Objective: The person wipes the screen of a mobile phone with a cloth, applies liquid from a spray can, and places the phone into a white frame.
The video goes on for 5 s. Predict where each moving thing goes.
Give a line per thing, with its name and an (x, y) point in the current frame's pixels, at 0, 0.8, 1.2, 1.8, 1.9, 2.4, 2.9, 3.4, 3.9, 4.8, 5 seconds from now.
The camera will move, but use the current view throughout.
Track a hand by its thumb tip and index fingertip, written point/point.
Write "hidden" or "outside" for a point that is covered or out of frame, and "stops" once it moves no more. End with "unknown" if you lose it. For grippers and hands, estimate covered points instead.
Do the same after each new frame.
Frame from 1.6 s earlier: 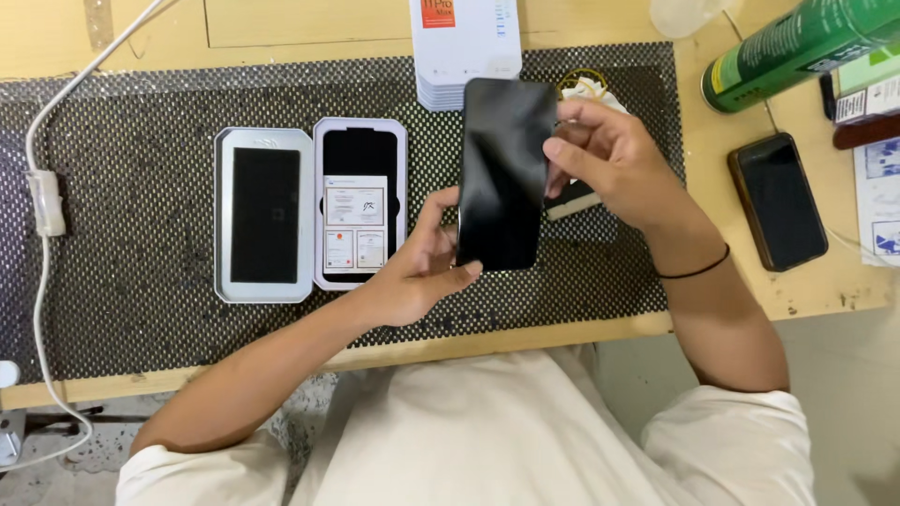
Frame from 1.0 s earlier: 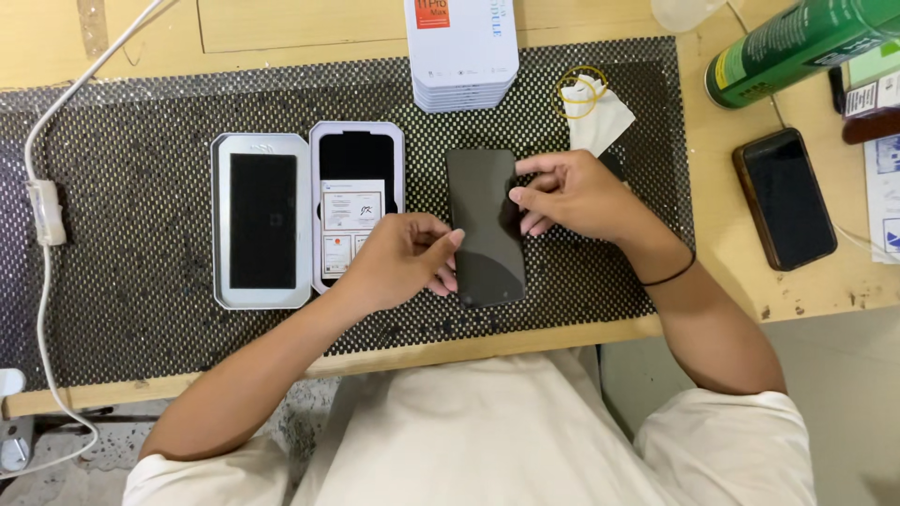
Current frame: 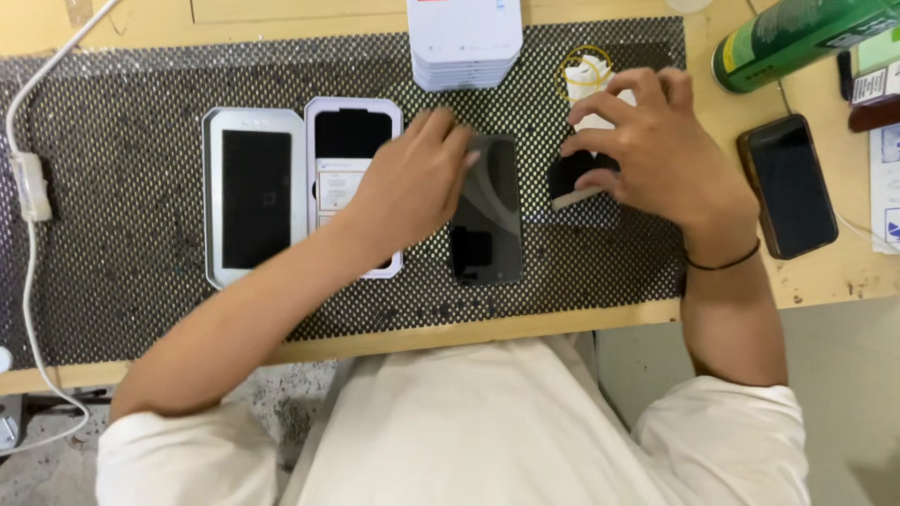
black squeegee with felt edge: (579, 177) (515, 272) (499, 271) (489, 278) (490, 278) (487, 281) (473, 254) (452, 159) (480, 185) (508, 244) (482, 209)
left hand: (472, 156)/(460, 149) (499, 129)/(483, 131) (496, 127)/(487, 122) (494, 123)/(480, 122) (495, 122)/(480, 120) (495, 124)/(482, 120) (481, 115)/(473, 113) (418, 144)/(413, 147) (422, 189)/(456, 150) (429, 198)/(464, 162) (422, 198)/(460, 160)
right hand: (581, 184)/(570, 154) (532, 293)/(513, 291) (521, 293)/(504, 293) (509, 301)/(493, 298) (504, 302)/(492, 298) (503, 299)/(485, 296) (492, 264)/(476, 259) (481, 157)/(467, 155) (486, 189)/(482, 157) (518, 273)/(510, 254) (483, 233)/(490, 200)

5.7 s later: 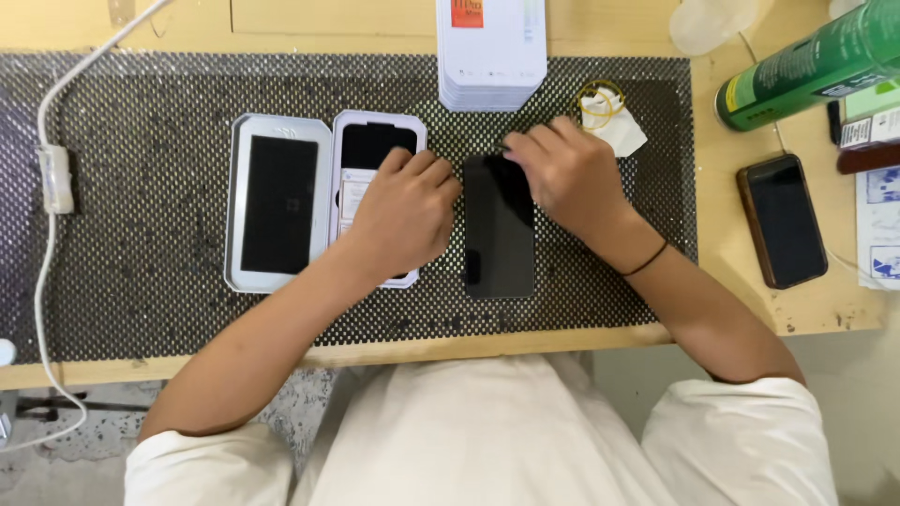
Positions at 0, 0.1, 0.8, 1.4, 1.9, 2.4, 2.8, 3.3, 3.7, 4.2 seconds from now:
black phone screen assembly: (499, 225) (499, 225) (503, 225) (484, 223) (493, 201) (499, 214) (515, 205) (538, 217) (549, 215) (552, 214)
black squeegee with felt edge: (517, 149) (524, 135) (611, 135) stops
left hand: (446, 206)/(451, 195) (450, 214)/(461, 185) (481, 215)/(461, 189) (511, 224)/(470, 165) (461, 202)/(464, 124) (492, 212)/(457, 149) (460, 187)/(452, 144) (485, 208)/(470, 181) (481, 206)/(464, 191) (469, 201)/(463, 188)
right hand: (506, 153)/(510, 147) (522, 146)/(527, 129) (516, 180)/(542, 187) (570, 185)/(505, 166) (531, 188)/(509, 155) (528, 224)/(509, 213) (539, 210)/(525, 197) (510, 215)/(540, 175) (516, 204)/(554, 157) (521, 205)/(558, 161)

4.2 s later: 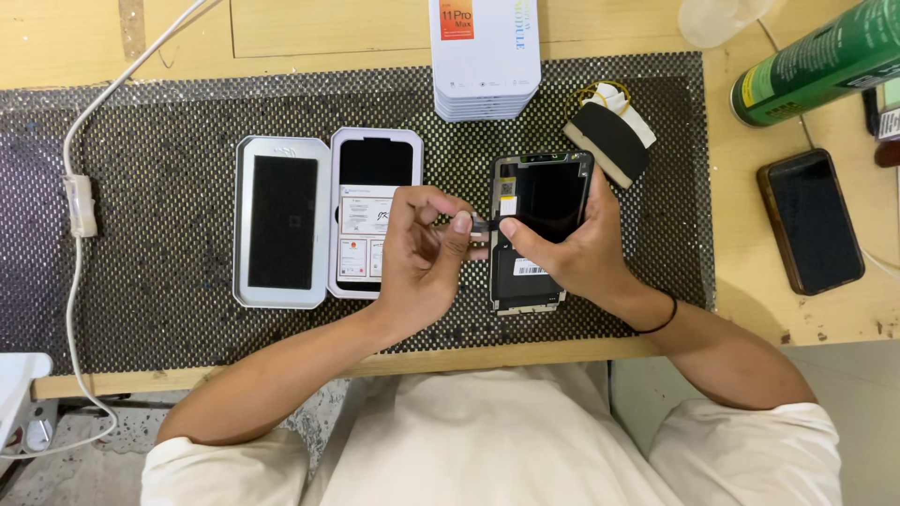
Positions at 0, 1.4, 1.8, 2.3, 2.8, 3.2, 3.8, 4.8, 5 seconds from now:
black phone screen assembly: (537, 231) (519, 231) (515, 231) (513, 231) (515, 232) (514, 232) (507, 224) (501, 219) (500, 232)
left hand: (456, 218)/(448, 205) (487, 227)/(489, 195) (486, 221)/(489, 195) (489, 214)/(493, 190) (492, 216)/(496, 191) (485, 219)/(491, 197) (478, 207)/(484, 184) (473, 206)/(473, 185) (478, 220)/(460, 176)
right hand: (511, 219)/(546, 173) (507, 223)/(522, 196) (513, 225)/(522, 197) (514, 222)/(522, 193) (514, 224)/(523, 194) (510, 223)/(522, 196) (520, 210)/(523, 200) (531, 205)/(524, 154) (533, 206)/(530, 170)

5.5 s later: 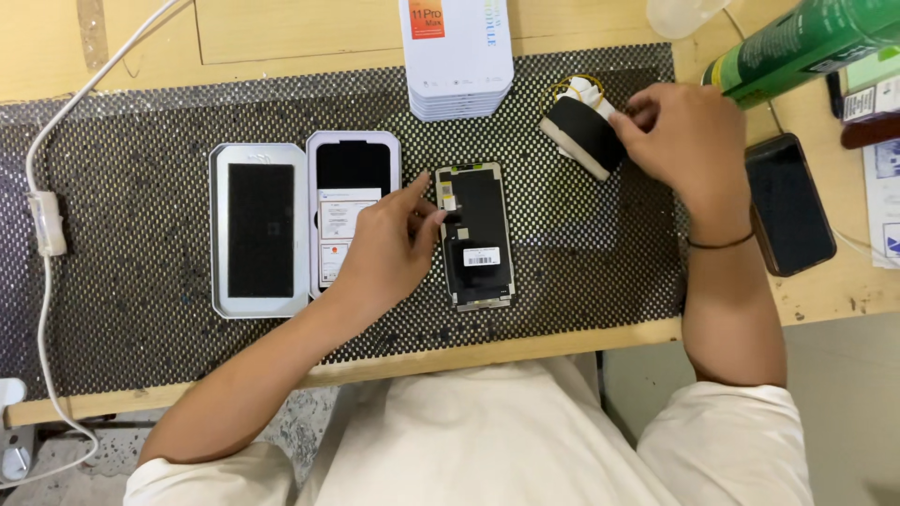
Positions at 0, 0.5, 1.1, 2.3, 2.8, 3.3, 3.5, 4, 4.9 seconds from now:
white wiping cloth: (596, 98) (631, 97) (655, 72) (767, 28) outside outside outside outside (747, 200)
green spray can: (802, 49) (802, 49) (802, 49) (802, 49) (802, 49) outside (848, 110) (783, 124) (762, 135)
left hand: (438, 219)/(429, 173) (445, 213)/(434, 167) (452, 214)/(440, 171) (458, 221)/(448, 180) (457, 209)/(447, 174) (456, 215)/(447, 176) (457, 217)/(447, 176) (454, 215)/(448, 178) (443, 197)/(454, 169)
right hand: (608, 114)/(623, 111) (653, 79)/(637, 83) (660, 44)/outside (728, 40)/(740, 17) outside outside outside outside (707, 191)/(741, 157)

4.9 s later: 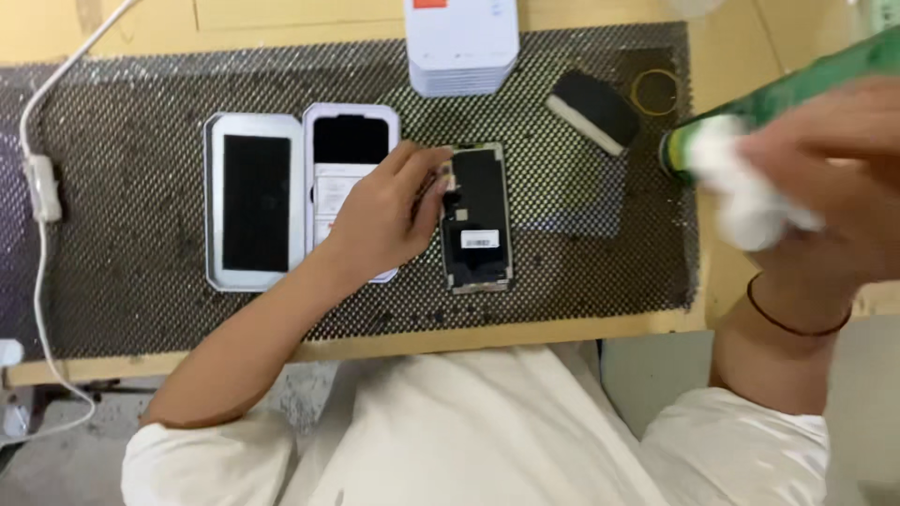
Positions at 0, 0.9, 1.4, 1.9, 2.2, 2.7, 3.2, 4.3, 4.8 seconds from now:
white wiping cloth: (745, 190) (468, 202) (450, 195) (450, 187) (446, 187) (446, 185) (451, 178) (464, 165) (476, 198)
left hand: (440, 182)/(452, 155) (430, 213)/(430, 200) (424, 215)/(424, 204) (423, 214)/(423, 208) (424, 216)/(423, 207) stops
right hand: (707, 182)/(744, 147) (460, 206)/(454, 198) (447, 199)/(450, 201) (446, 197)/(454, 203) (442, 199)/(450, 205) (450, 184)/(452, 188) (456, 184)/(457, 187) (469, 169)/(461, 164) (477, 203)/(473, 201)

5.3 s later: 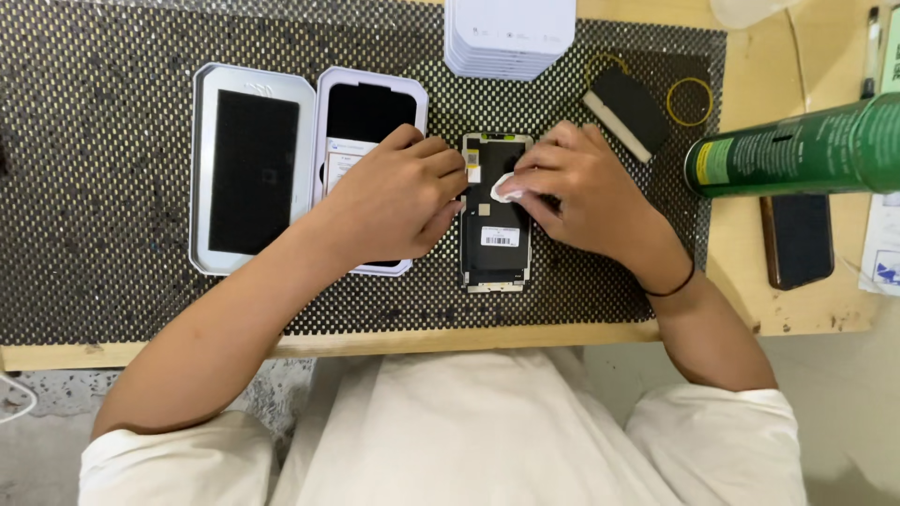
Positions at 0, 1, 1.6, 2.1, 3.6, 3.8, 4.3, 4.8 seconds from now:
white wiping cloth: (506, 188) (477, 225) (477, 254) (512, 262) (478, 226) (480, 225) (513, 184) (481, 208)
right hand: (508, 197)/(507, 192) (481, 228)/(480, 230) (487, 258)/(484, 267) (517, 263)/(519, 264) (486, 228)/(483, 226) (491, 226)/(487, 227) (512, 182)/(504, 177) (490, 212)/(489, 217)

